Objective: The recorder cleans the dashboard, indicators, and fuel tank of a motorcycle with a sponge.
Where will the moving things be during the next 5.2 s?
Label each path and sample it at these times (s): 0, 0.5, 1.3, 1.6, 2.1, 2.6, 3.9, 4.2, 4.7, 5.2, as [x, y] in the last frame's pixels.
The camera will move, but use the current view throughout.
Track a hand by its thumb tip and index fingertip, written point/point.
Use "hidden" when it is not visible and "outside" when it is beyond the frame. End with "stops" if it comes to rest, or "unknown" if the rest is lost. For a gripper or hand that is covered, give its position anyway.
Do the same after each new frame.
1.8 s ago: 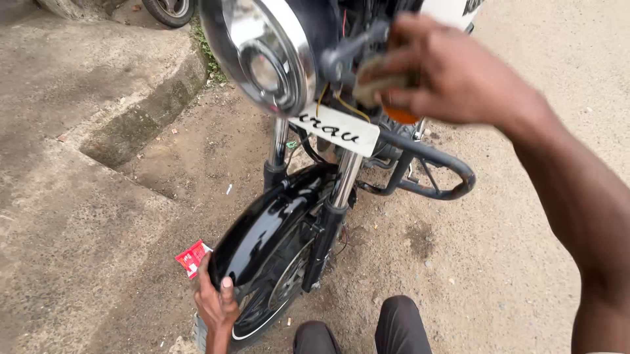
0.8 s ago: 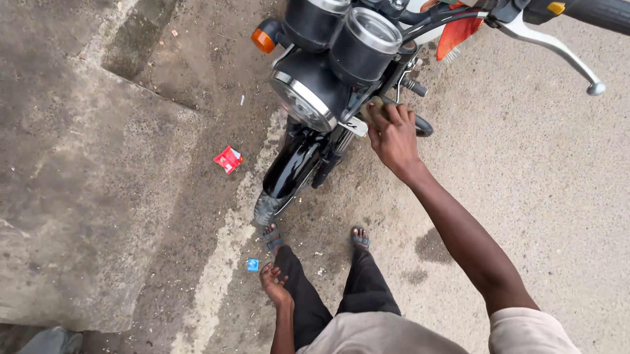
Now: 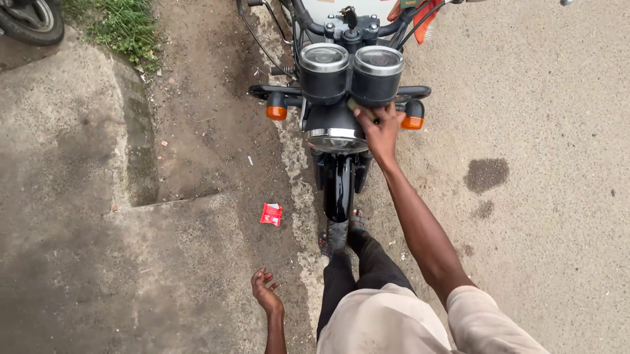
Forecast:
yellow-green sponge: [360, 110] [330, 134] hidden hidden [354, 133] [374, 130] [435, 134] [366, 131] [353, 147] [342, 92]
left hand: [259, 274]/[263, 268] [273, 257]/[279, 252] [261, 236]/[269, 232] [260, 234]/[267, 231] [259, 236]/[268, 231] [258, 239]/[267, 235] [252, 244]/[263, 243] [254, 242]/[265, 242] [248, 246]/[260, 245] [243, 250]/[254, 248]
right hand: [357, 112]/[361, 105] [329, 144]/[333, 128] [338, 131]/[339, 116] [337, 146]/[343, 137] [339, 142]/[348, 129] [364, 131]/[377, 120] [429, 136]/[440, 131] [364, 154]/[365, 133] [351, 167]/[347, 147] [351, 118]/[339, 100]

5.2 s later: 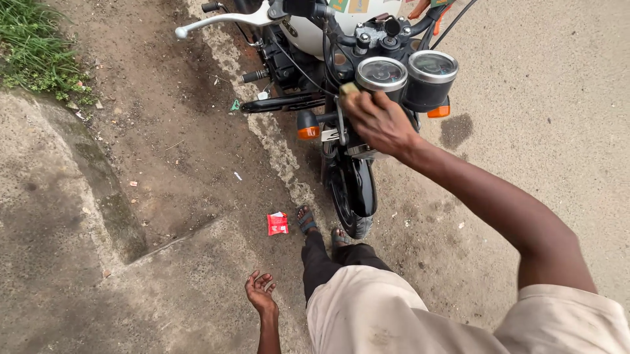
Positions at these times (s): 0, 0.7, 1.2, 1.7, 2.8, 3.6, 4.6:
yellow-green sponge: [349, 92] [372, 102] [378, 109] [446, 108] [475, 147] [484, 148] [514, 157]
left hand: [248, 278]/[256, 270] [238, 293]/[250, 285] [245, 283]/[256, 275] [248, 287]/[258, 280] outside outside/[341, 0] outside
right hand: [365, 119]/[347, 102] [393, 121]/[373, 108] [379, 129]/[371, 113] [430, 122]/[451, 107] [477, 146]/[490, 144] [485, 141]/[483, 143] [501, 159]/[516, 156]

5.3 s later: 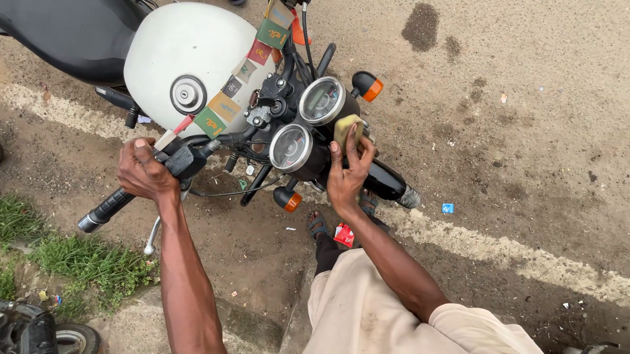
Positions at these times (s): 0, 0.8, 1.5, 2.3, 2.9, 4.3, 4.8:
yellow-green sponge: [348, 130] [285, 108] [281, 124] [294, 99] [304, 80] hidden [248, 150]
left hand: [138, 151]/[150, 148] [135, 152]/[152, 155] [140, 159]/[156, 158] [141, 160]/[157, 158] [139, 159]/[157, 157] [143, 155]/[163, 149] [137, 163]/[152, 157]
right hand: [338, 143]/[355, 125] [295, 119]/[285, 112] [285, 135]/[280, 129] [291, 126]/[287, 115] [304, 86]/[311, 75] [276, 178]/[277, 169] [252, 164]/[250, 154]

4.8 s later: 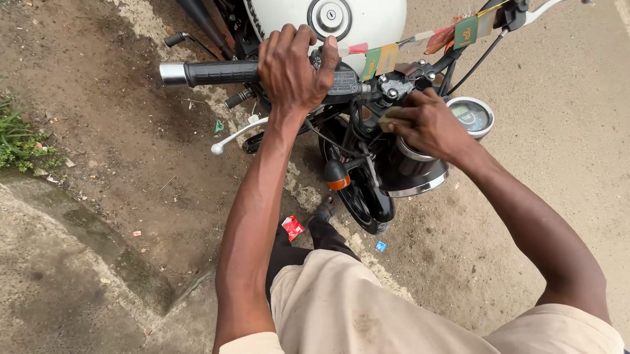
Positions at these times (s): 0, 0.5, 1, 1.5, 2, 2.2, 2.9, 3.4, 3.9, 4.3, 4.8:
yellow-green sponge: [392, 119] [415, 119] [419, 143] [443, 122] [434, 128] [447, 140] [483, 176] [405, 155] [396, 170] [390, 181] [393, 202]
left hand: [333, 48]/[312, 47] [337, 45]/[313, 46] [335, 47]/[310, 45] [336, 47]/[311, 49] [337, 41]/[311, 46] [335, 42]/[311, 40] [346, 31]/[324, 39] [352, 30]/[330, 36] [384, 45]/[357, 28] [376, 34]/[346, 32] [367, 34]/[336, 50]
right hand: [388, 134]/[386, 122] [417, 130]/[412, 115] [426, 155]/[415, 139] [440, 139]/[435, 123] [431, 139]/[434, 121] [387, 159]/[376, 141] [466, 185]/[478, 171] [403, 177]/[402, 157] [387, 176]/[390, 172] [393, 197]/[386, 180] [370, 199]/[365, 188]

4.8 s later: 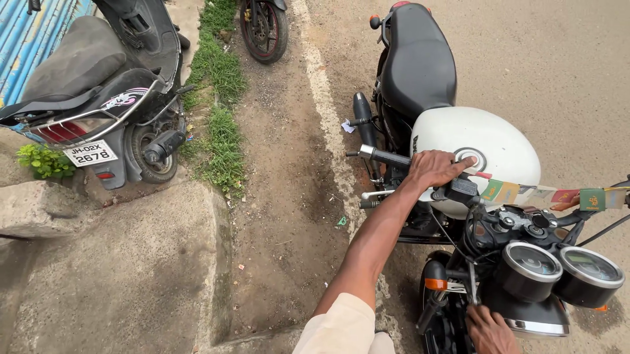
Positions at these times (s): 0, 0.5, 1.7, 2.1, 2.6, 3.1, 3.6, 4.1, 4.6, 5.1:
yellow-green sponge: [498, 333] outside outside [594, 353] [594, 328] [604, 310] [551, 298] [575, 297] [629, 344] outside
left hand: [476, 162]/[452, 172] [463, 165]/[443, 165] [469, 171]/[437, 180] [476, 172]/[448, 176] [477, 166]/[442, 167] [464, 169]/[426, 171] [480, 179]/[432, 177] [487, 177]/[437, 176] [486, 173]/[434, 173] [490, 177]/[435, 175]
right hand: [473, 328]/[469, 315] outside/[497, 349] outside outside/[598, 350] [588, 343]/[594, 327] [597, 326]/[609, 307] [559, 308]/[553, 306] [581, 306]/[577, 300] outside/[629, 343] outside

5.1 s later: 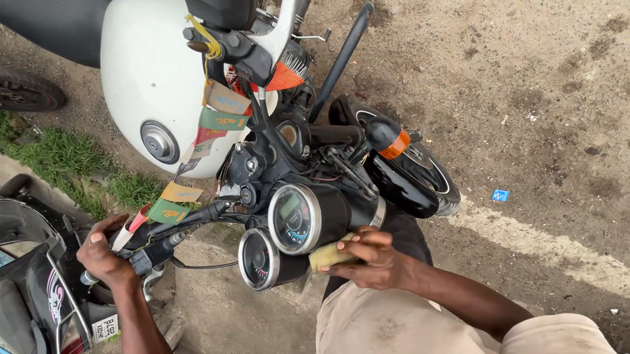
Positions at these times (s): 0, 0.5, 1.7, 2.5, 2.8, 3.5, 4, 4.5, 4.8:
yellow-green sponge: [332, 256] [337, 174] [357, 188] [368, 163] [376, 163] [355, 133] [356, 138] [361, 132] [363, 129]
left hand: [91, 247]/[123, 220] [92, 247]/[125, 216] [91, 244]/[122, 213] [106, 227]/[111, 212] [117, 228]/[124, 210] [95, 233]/[120, 215] [99, 231]/[125, 215] [104, 235]/[130, 217] [106, 237]/[131, 219]
right hand: [332, 268]/[330, 268] [352, 184]/[337, 168] [360, 204]/[356, 182] [373, 173]/[368, 158] [382, 170]/[378, 156] [364, 149]/[362, 131] [368, 153]/[361, 121] [381, 132]/[369, 135] [364, 148]/[361, 133]

